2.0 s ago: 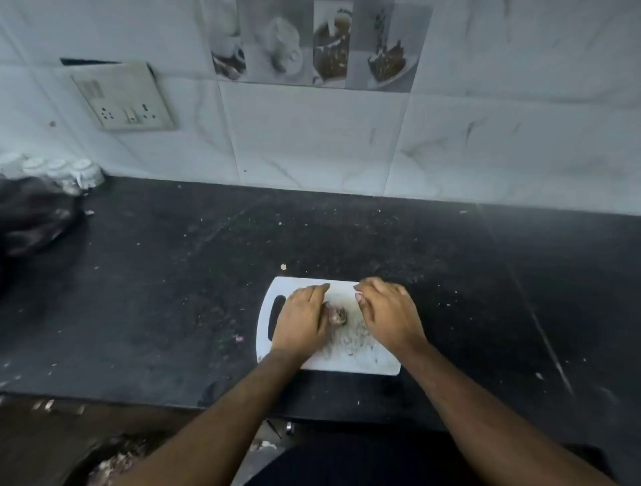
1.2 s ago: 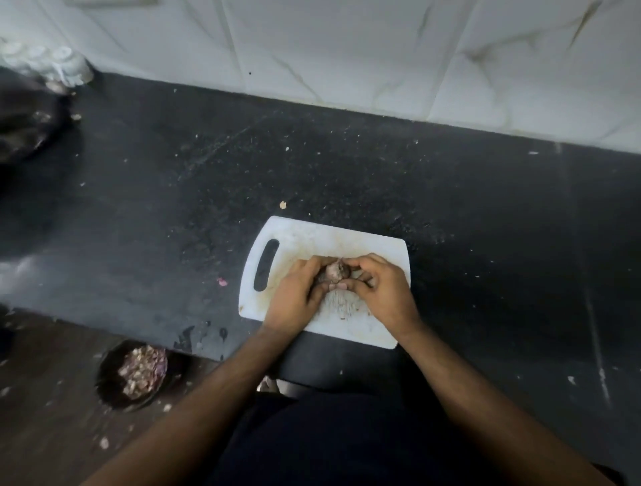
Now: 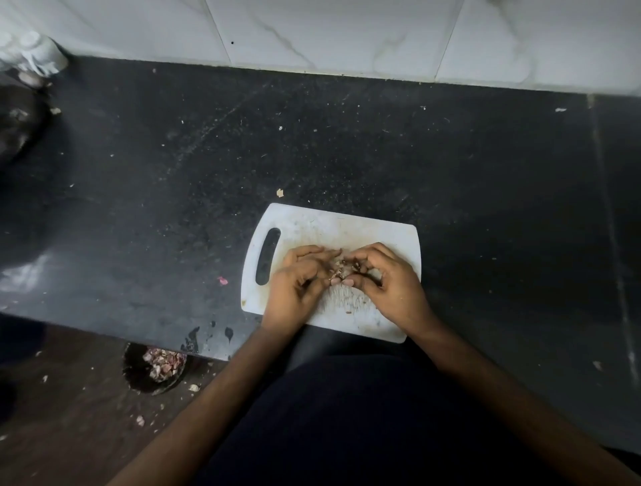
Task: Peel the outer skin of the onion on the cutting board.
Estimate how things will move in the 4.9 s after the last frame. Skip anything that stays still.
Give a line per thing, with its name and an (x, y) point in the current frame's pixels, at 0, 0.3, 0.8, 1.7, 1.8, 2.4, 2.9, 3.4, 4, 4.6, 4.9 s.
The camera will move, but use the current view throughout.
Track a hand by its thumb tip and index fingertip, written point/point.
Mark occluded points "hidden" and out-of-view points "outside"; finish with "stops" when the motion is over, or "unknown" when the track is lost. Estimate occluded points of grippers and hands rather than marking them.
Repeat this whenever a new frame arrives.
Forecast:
left hand: (330, 279)/(331, 283) (318, 283)/(326, 269) (348, 285)/(337, 261) (349, 286)/(338, 272) (348, 285)/(338, 272) (343, 282)/(331, 263) (336, 281)/(328, 267) (341, 285)/(328, 277) (338, 282)/(325, 273) (338, 288)/(329, 272) (337, 292)/(329, 272)
right hand: (342, 279)/(345, 257) (353, 265)/(351, 251) (353, 269)/(342, 258) (358, 278)/(349, 268) (361, 276)/(350, 272) (350, 270)/(345, 259) (343, 274)/(342, 268) (345, 277)/(343, 271) (355, 264)/(357, 259) (342, 267)/(343, 268) (353, 259)/(354, 260)

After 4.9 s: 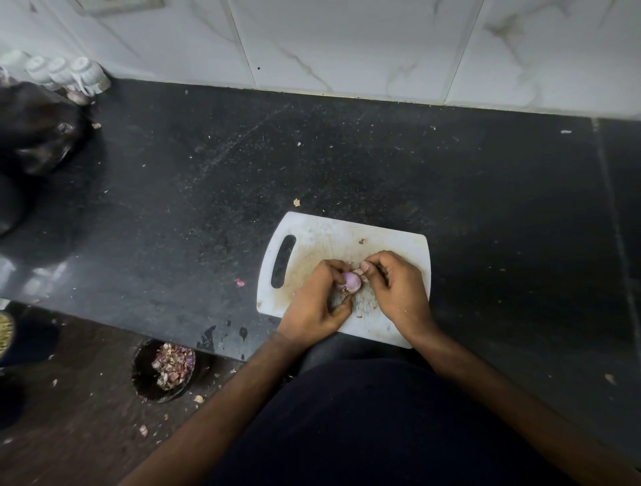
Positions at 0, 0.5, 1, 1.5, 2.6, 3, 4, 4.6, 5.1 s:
onion skin scraps: (362, 273) (356, 256) stops
left hand: (348, 296)/(342, 276) (351, 288)/(341, 273) (359, 290)/(332, 279) (354, 296)/(336, 280) (351, 285)/(335, 272) (354, 283)/(342, 263) (353, 281)/(339, 272) (337, 273)/(341, 261) (356, 290)/(339, 263)
right hand: (365, 265)/(366, 266) (384, 269)/(369, 248) (353, 279)/(351, 271) (351, 287)/(349, 280) (366, 272)/(354, 260) (355, 278)/(345, 260) (357, 277)/(354, 269) (355, 272)/(349, 255) (348, 283)/(351, 269)

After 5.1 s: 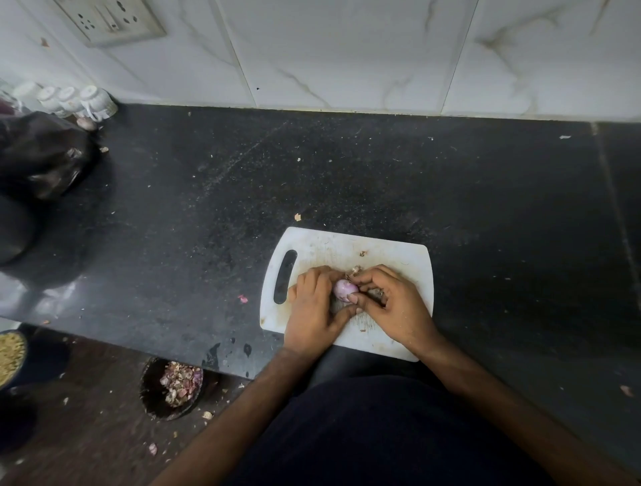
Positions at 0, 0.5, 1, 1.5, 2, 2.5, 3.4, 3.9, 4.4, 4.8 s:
left hand: (359, 303)/(341, 277) (351, 299)/(350, 278) (351, 299)/(355, 278) (350, 300)/(346, 281) (351, 306)/(343, 285) (353, 300)/(344, 283) (356, 299)/(346, 290) (358, 301)/(345, 278) (355, 302)/(346, 284) (355, 299)/(348, 283)
right hand: (351, 297)/(353, 283) (354, 292)/(355, 290) (360, 295)/(361, 292) (366, 283)/(367, 283) (354, 290)/(347, 273) (362, 283)/(360, 288) (392, 267)/(384, 271) (358, 286)/(357, 280) (357, 285)/(361, 287) (359, 289)/(358, 289)

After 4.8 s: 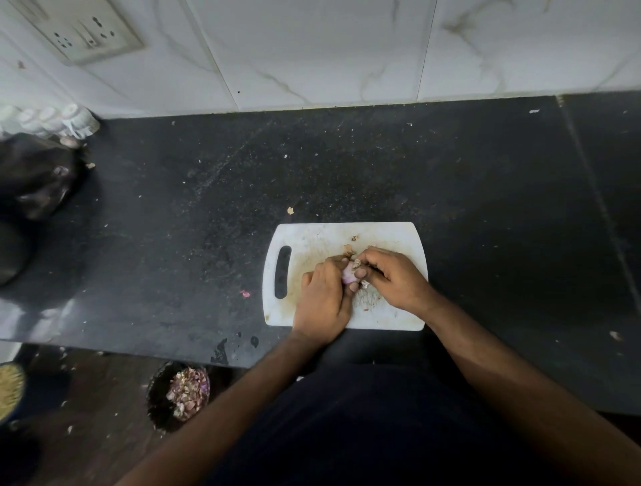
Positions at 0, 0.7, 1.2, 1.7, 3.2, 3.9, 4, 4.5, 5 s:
left hand: (354, 280)/(345, 267) (353, 281)/(345, 258) (356, 280)/(345, 258) (359, 284)/(344, 271) (352, 282)/(336, 275) (341, 276)/(343, 255) (343, 276)/(345, 254) (345, 278)/(342, 264) (342, 274)/(342, 256)
right hand: (357, 271)/(356, 271) (365, 260)/(372, 255) (357, 271)/(349, 256) (359, 269)/(351, 260) (363, 273)/(366, 269) (352, 277)/(356, 278) (351, 276)/(358, 280) (370, 263)/(374, 274) (356, 275)/(354, 266)

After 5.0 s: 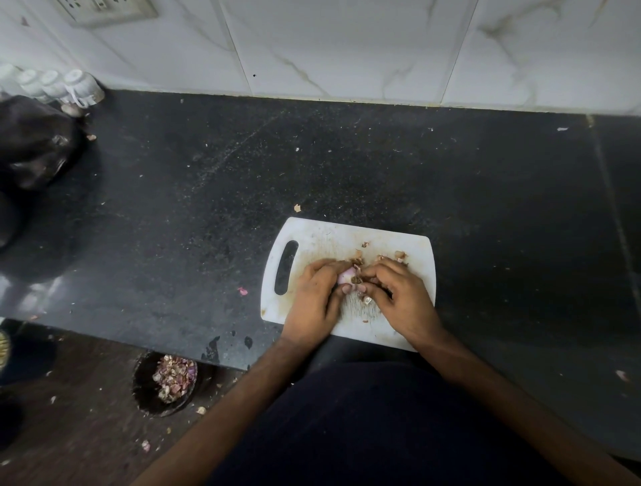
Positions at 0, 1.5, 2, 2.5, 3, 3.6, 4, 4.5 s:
left hand: (347, 282)/(348, 262) (353, 290)/(352, 259) (353, 291)/(349, 262) (356, 292)/(346, 274) (355, 291)/(348, 269) (351, 287)/(347, 265) (346, 281)/(341, 266) (344, 276)/(341, 274)
right hand: (360, 284)/(359, 275) (362, 278)/(357, 267) (364, 284)/(356, 282) (364, 275)/(359, 266) (361, 284)/(357, 271) (365, 273)/(362, 259) (369, 275)/(365, 269) (356, 283)/(368, 286)

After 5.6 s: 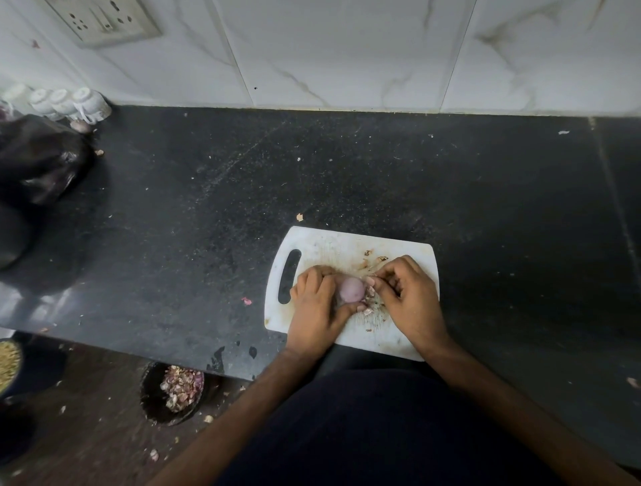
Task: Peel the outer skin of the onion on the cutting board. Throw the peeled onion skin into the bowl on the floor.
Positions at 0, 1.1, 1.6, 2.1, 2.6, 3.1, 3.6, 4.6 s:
small red onion: (352, 290) (347, 290) (346, 287) (346, 294) (350, 293) (347, 290) (314, 265) (319, 263)
onion skin scraps: (372, 266) (372, 266) (372, 266) (372, 266) (372, 266) (372, 266) (368, 268) (337, 303)
left hand: (363, 300)/(344, 281) (355, 299)/(341, 292) (350, 297)/(346, 270) (357, 300)/(345, 284) (360, 301)/(349, 287) (351, 296)/(347, 285) (319, 273)/(317, 249) (322, 277)/(322, 252)
right hand: (374, 279)/(379, 276) (368, 296)/(361, 296) (363, 286)/(357, 272) (349, 297)/(352, 281) (363, 289)/(366, 290) (355, 304)/(359, 309) (363, 284)/(363, 282) (343, 324)/(333, 309)

